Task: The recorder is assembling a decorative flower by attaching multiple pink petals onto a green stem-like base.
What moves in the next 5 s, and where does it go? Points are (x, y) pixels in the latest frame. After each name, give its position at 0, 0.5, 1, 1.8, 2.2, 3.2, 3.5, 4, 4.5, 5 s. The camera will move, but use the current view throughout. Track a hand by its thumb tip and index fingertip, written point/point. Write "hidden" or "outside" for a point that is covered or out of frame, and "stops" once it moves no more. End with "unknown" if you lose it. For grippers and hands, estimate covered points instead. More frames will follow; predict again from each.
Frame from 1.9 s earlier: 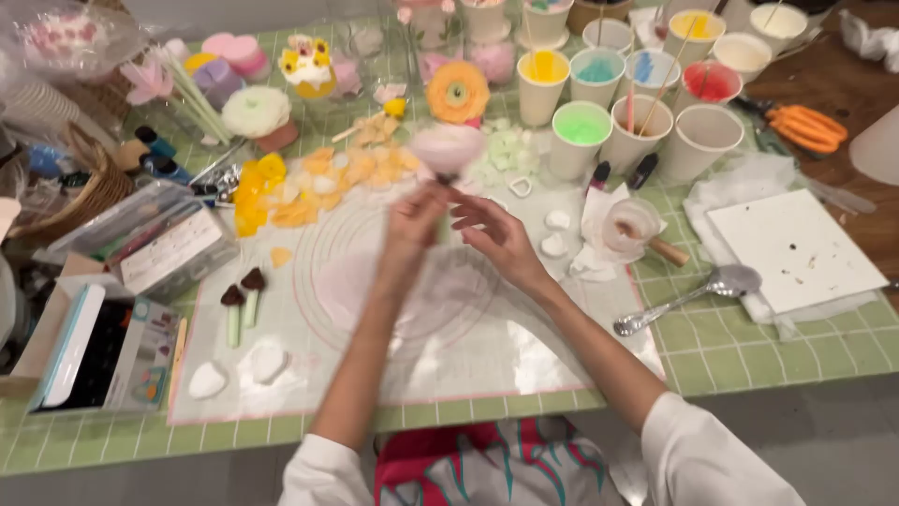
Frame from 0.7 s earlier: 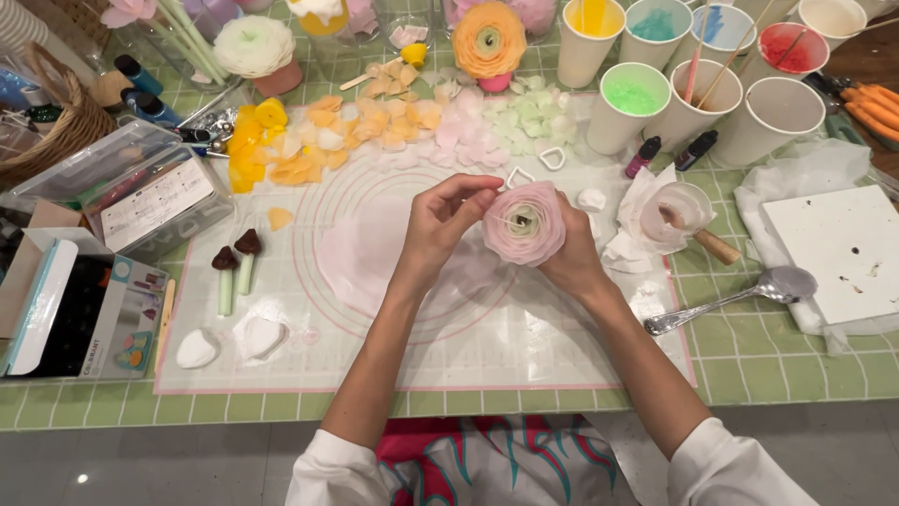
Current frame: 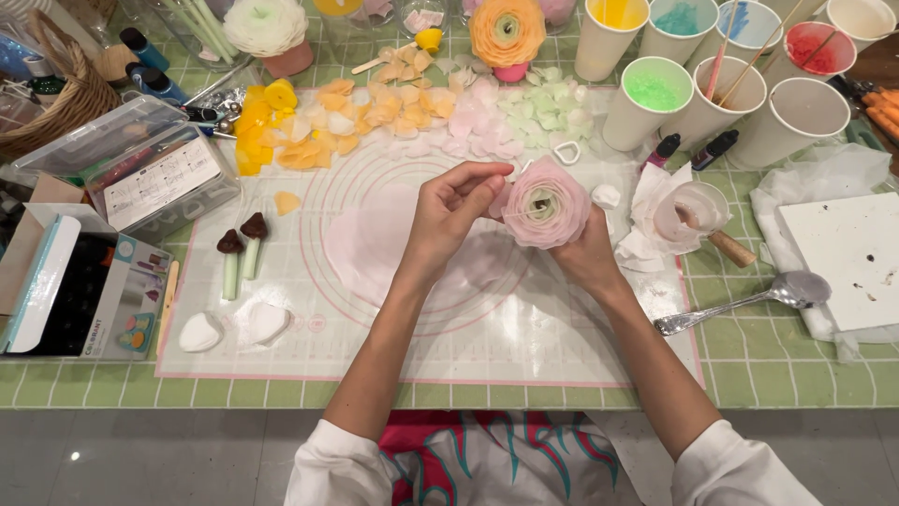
pink flower on a green stem: (544, 205) (526, 219) (501, 230) (493, 247) (489, 253) (548, 187) (550, 180) (559, 180) (569, 184) (568, 184)
left hand: (496, 183)/(510, 172) (497, 189)/(502, 178) (488, 191)/(492, 190) (507, 209)/(506, 208) (507, 208)/(502, 220) (550, 228)/(565, 190) (547, 237)/(568, 190) (546, 241)/(575, 207) (539, 236)/(568, 199) (536, 241)/(571, 208)
right hand: (527, 225)/(529, 197) (518, 236)/(533, 190) (508, 260)/(507, 207) (507, 260)/(503, 217) (505, 265)/(495, 221) (535, 216)/(542, 184) (536, 209)/(549, 178) (538, 201)/(562, 168) (544, 199)/(572, 168) (545, 199)/(579, 162)

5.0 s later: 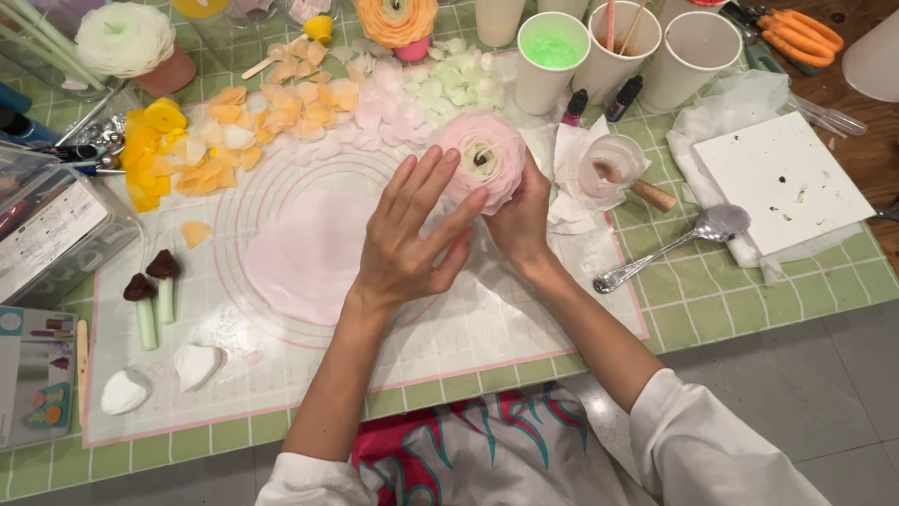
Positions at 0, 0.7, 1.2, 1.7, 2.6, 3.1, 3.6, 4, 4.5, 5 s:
pink flower on a green stem: (479, 162) (463, 169) (448, 174) (446, 171) (420, 168) (429, 155) (431, 158) (434, 157) (460, 136) (451, 135)
left hand: (458, 227)/(481, 189) (472, 241)/(500, 199) (476, 226)/(458, 176) (460, 206)/(434, 206) (428, 183)/(409, 191) (418, 188)/(405, 150) (422, 183)/(414, 153) (427, 184)/(419, 153) (414, 200)/(398, 155) (411, 349)/(415, 336)
right hand: (463, 180)/(488, 135) (471, 175)/(479, 147) (455, 196)/(455, 159) (444, 201)/(451, 161) (450, 194)/(426, 181) (456, 169)/(438, 151) (444, 178)/(432, 159) (449, 177)/(429, 158) (480, 153)/(455, 143) (486, 140)/(451, 146)

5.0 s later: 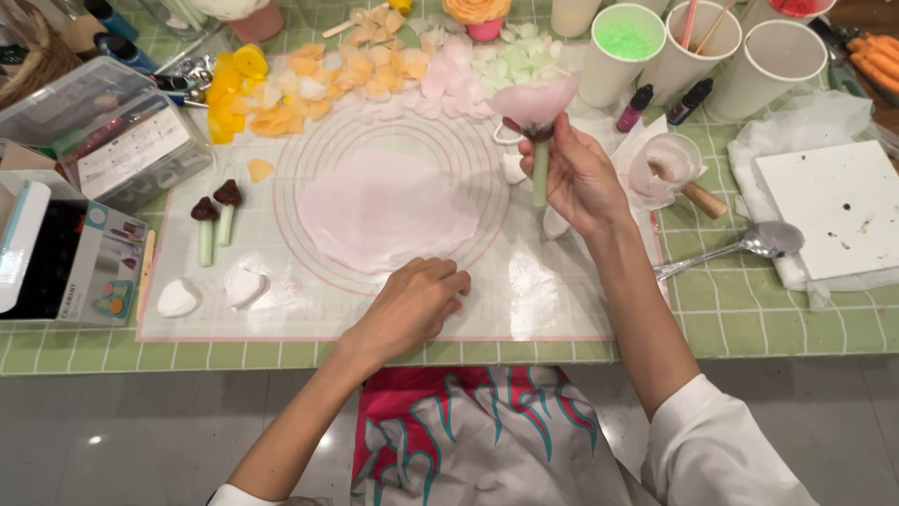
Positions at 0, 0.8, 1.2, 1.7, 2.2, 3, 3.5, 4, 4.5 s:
pink flower on a green stem: (534, 108) (513, 107) (497, 120) (497, 115) (498, 119) (501, 116) (565, 75) outside outside
thin pink petal: hidden (593, 171) hidden hidden hidden hidden (796, 33) hidden hidden
left hand: (456, 306)/(462, 294) (585, 171)/(591, 154) (677, 153)/(705, 136) (667, 150)/(678, 147) (659, 156)/(676, 144) (674, 146)/(692, 138) (772, 31)/(806, 7) outside outside
right hand: (568, 118)/(531, 120) (532, 149)/(522, 128) (516, 138)/(500, 139) (518, 136)/(501, 135) (520, 137)/(500, 137) (523, 136)/(504, 134) (587, 110)/(561, 106) outside outside

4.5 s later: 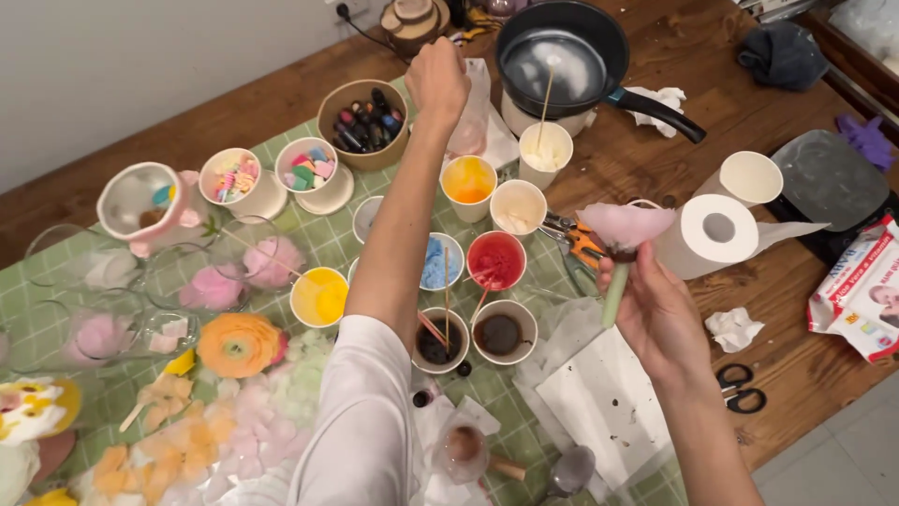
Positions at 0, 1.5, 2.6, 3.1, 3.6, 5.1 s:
pink flower on a green stem: (627, 229) (379, 501) outside (355, 485) outside (339, 487)
thin pink petal: hidden outside (172, 494) outside outside hidden
left hand: (452, 65)/(455, 63) outside outside/(166, 489) outside outside (502, 405)/(503, 393)
right hand: (654, 246)/(621, 243) outside/(384, 496) outside/(402, 504) (388, 499)/(357, 486) (379, 496)/(358, 483) (370, 500)/(344, 496)

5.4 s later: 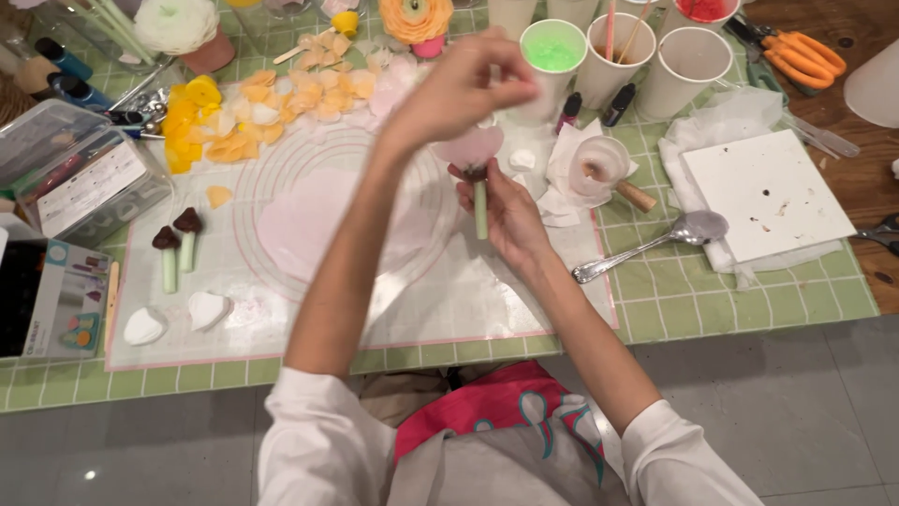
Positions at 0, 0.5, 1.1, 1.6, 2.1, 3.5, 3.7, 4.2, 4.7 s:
thin pink petal: (528, 103) (455, 149) (456, 147) (464, 151) (459, 150) hidden hidden hidden hidden
left hand: (535, 96)/(528, 92) (464, 141)/(453, 137) (460, 135)/(447, 134) (469, 134)/(460, 129) (468, 152)/(466, 128) (468, 171)/(465, 119) (467, 178)/(464, 128) (472, 185)/(472, 130) (472, 184)/(476, 123)
right hand: (498, 163)/(473, 166) (500, 157)/(463, 162) (498, 159)/(467, 155) (497, 159)/(469, 156) (497, 159)/(473, 160) (498, 163)/(478, 147) (497, 166)/(477, 145) (496, 174)/(480, 150) (505, 168)/(484, 148)

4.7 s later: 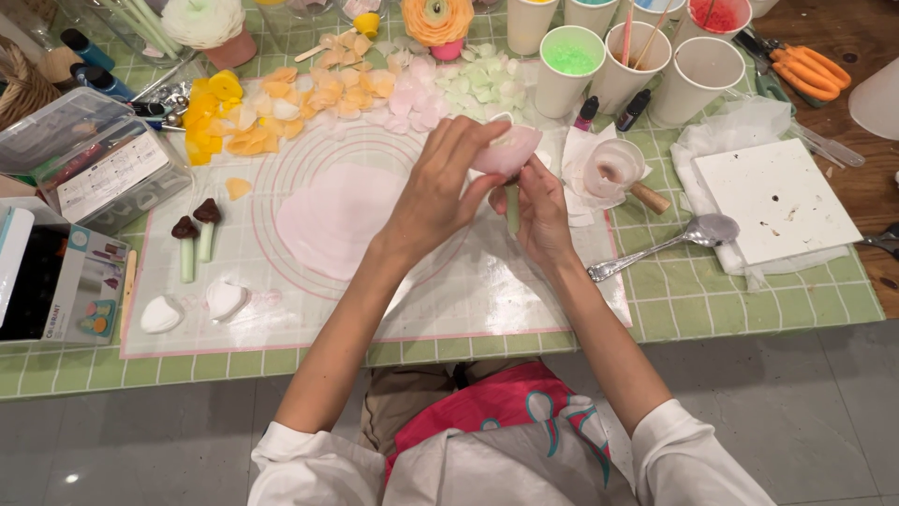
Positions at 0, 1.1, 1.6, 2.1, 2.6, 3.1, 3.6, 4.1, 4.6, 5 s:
thin pink petal: hidden hidden hidden hidden hidden (330, 127) (386, 124) (330, 133) hidden hidden
left hand: (493, 184)/(502, 124) (552, 146)/(553, 100) (368, 105)/(382, 109) (321, 131)/(315, 131) (325, 136)/(316, 118) (324, 130)/(319, 110) (380, 128)/(380, 101) (324, 127)/(318, 121) (388, 108)/(380, 107) (390, 97)/(389, 93)
right hand: (525, 170)/(503, 151) (510, 176)/(494, 161) (524, 159)/(495, 151) (522, 161)/(492, 155) (516, 168)/(496, 148) (498, 184)/(497, 149) (511, 166)/(489, 151) (516, 160)/(488, 152) stops

